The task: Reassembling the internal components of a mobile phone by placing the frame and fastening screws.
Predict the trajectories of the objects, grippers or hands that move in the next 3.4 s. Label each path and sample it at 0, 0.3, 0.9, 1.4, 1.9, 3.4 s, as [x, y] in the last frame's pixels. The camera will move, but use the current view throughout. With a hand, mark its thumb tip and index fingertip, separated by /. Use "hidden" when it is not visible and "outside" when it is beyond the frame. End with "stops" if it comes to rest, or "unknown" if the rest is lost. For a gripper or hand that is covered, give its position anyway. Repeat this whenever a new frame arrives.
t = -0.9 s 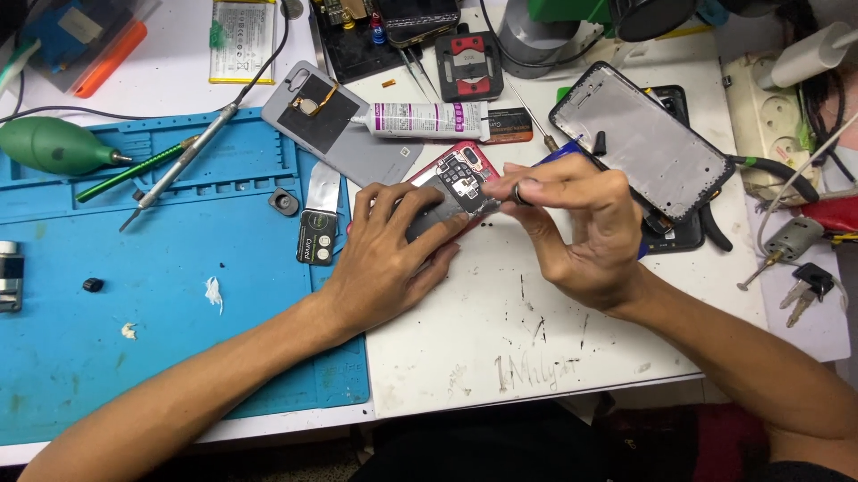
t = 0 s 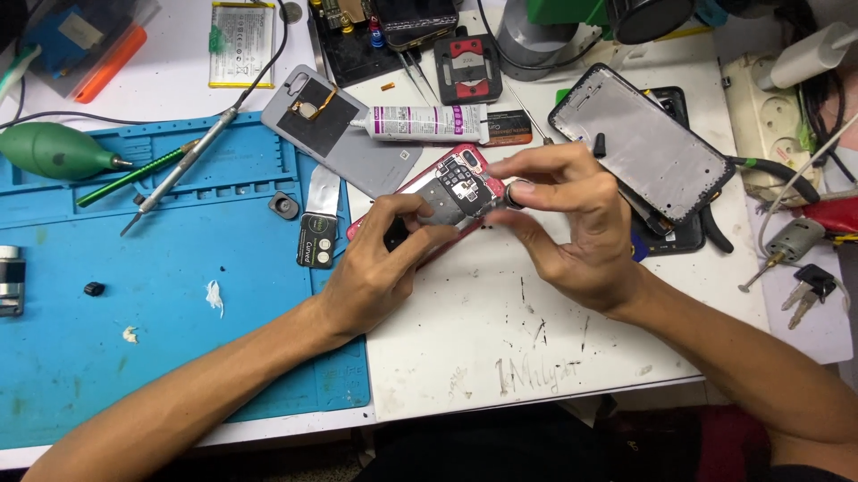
metal precision screwdriver: [503, 198] [503, 200] [497, 193] [495, 209] [506, 211] [536, 204]
left hand: [422, 231]/[450, 229] [431, 229]/[451, 220] [446, 237]/[449, 224] [456, 248]/[447, 235] [438, 233]/[439, 226] [421, 213]/[426, 216]
right hand: [497, 216]/[531, 191] [488, 222]/[535, 191] [501, 210]/[523, 184] [497, 226]/[533, 188] [504, 227]/[553, 200] [550, 203]/[649, 198]

